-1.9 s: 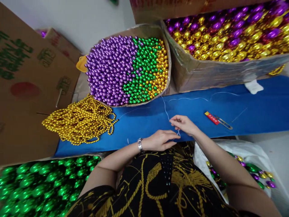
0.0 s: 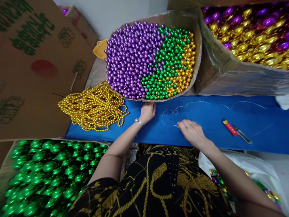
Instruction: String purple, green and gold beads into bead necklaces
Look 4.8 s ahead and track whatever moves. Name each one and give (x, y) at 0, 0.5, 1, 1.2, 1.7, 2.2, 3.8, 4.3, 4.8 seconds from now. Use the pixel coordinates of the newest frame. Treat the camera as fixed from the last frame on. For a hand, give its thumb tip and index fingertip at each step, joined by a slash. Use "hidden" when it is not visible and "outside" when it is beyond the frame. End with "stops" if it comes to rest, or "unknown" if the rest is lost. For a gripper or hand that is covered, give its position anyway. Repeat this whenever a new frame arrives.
white thread: (194, 102) (195, 103) (196, 104) (196, 104) (197, 104) (199, 104) hidden hidden (224, 111)
long gold bead strand: (94, 108) (91, 109) (90, 109) (90, 109) (91, 109) (91, 109) (102, 107) (99, 108) (93, 110)
left hand: (156, 107)/(157, 107) (169, 118)/(167, 122) (171, 118)/(170, 118) (171, 117)/(169, 118) (171, 118)/(168, 120) (172, 117)/(170, 121) (78, 92)/(77, 95) unknown
right hand: (178, 126)/(177, 127) (175, 118)/(169, 118) (170, 121)/(167, 113) (172, 122)/(172, 116) (172, 118)/(170, 114) (182, 110)/(176, 115) unknown

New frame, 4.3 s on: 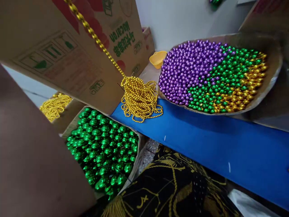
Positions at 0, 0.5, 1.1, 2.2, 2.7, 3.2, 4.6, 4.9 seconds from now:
white thread: hidden outside outside outside hidden hidden (271, 142) (284, 144)
short gold bead strand: hidden (218, 148) (193, 149) (196, 151) (197, 153) (198, 151) (226, 138) (241, 147)

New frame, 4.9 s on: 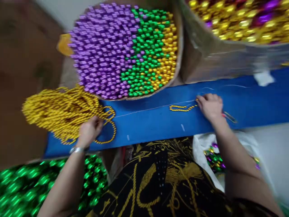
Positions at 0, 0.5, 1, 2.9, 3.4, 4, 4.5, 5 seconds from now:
white thread: (205, 89) (202, 93) (202, 93) (202, 123) (204, 101) (211, 101) (205, 102) (209, 104)
long gold bead strand: (65, 113) (79, 116) (67, 113) (71, 116) stops
short gold bead strand: (183, 108) (186, 109) (186, 109) (186, 109) (186, 109) (204, 114) (197, 115) (167, 113)
metal thread snips: (230, 118) (230, 118) (227, 107) outside (235, 141) (236, 137) hidden hidden
long beading needle: (245, 107) (245, 107) (245, 107) (245, 107) (245, 107) (245, 107) (245, 107) (226, 106)
left hand: (102, 122)/(101, 123) (117, 117)/(115, 119) (119, 114)/(117, 118) (204, 122)/(200, 125) (215, 127)/(211, 129) (246, 126)/(239, 128) (206, 108)/(199, 110) (175, 95)/(172, 98)
right hand: (196, 101)/(197, 98) (240, 112)/(241, 111) (224, 109)/(223, 105) outside/(277, 126) (229, 142)/(225, 133) (232, 136)/(225, 131) (249, 118)/(241, 113) (237, 108)/(237, 107)

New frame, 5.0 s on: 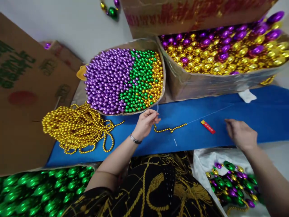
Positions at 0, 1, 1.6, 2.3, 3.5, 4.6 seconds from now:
white thread: (199, 119) (186, 119) (185, 118) (185, 117) (185, 118) (184, 100)
long beading needle: (215, 122) (156, 120) (156, 119) (156, 119) (173, 128) hidden
left hand: (158, 112)/(157, 114) (150, 119)/(151, 119) (150, 119)/(152, 119) (150, 118)/(152, 118) (153, 115)/(152, 117) (171, 117)/(172, 118)
right hand: (224, 123)/(225, 122) (160, 124)/(156, 119) (161, 123)/(157, 119) (160, 122)/(157, 118) (156, 124)/(153, 119) (244, 17)/(226, 35)

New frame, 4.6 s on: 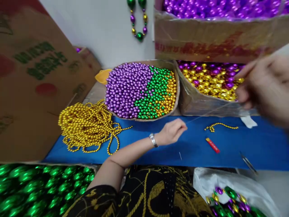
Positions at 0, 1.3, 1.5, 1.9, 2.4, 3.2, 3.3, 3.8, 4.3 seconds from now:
white thread: (201, 116) (192, 128) (193, 128) (176, 133) (184, 132) (182, 132) (181, 132) (179, 132) (175, 132)
long beading needle: hidden (167, 119) (168, 120) (180, 120) (193, 118) (188, 111) (187, 111) (185, 118) (178, 120)
small green bead: hidden (156, 108) (156, 108) (178, 115) (196, 124) (194, 122) (193, 122) (190, 123) (182, 124)
large gold bead: hidden hidden hidden hidden hidden (185, 96) (183, 97) (181, 109) (173, 111)
left hand: (184, 129)/(185, 130) (155, 107)/(157, 104) (156, 106)/(158, 105) (172, 100)/(176, 93) (204, 85)/(205, 82) (186, 96)/(182, 92) (186, 98)/(182, 93) (184, 115)/(179, 103) (177, 117)/(170, 105)
right hand: (253, 73)/(239, 78) (176, 130)/(171, 125) (177, 130)/(172, 125) (183, 128)/(179, 124) (198, 128)/(196, 125) (196, 128)/(193, 125) (195, 128)/(193, 125) (192, 128)/(190, 126) (185, 129)/(182, 127)

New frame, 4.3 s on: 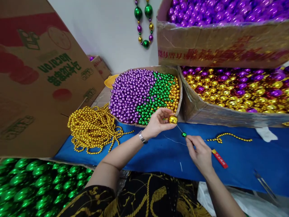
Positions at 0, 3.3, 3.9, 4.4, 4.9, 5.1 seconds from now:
white thread: (176, 142) (189, 145) stops
long beading needle: (180, 129) (156, 138) (159, 134) (158, 139) (158, 138) (161, 138)
large green bead: hidden hidden (140, 126) (144, 125) (144, 125) (150, 127)
right hand: (187, 140)/(184, 137) (165, 148)/(160, 144) (170, 148)/(165, 143) (168, 150)/(164, 145) (168, 150)/(165, 146) (168, 148)/(165, 144)

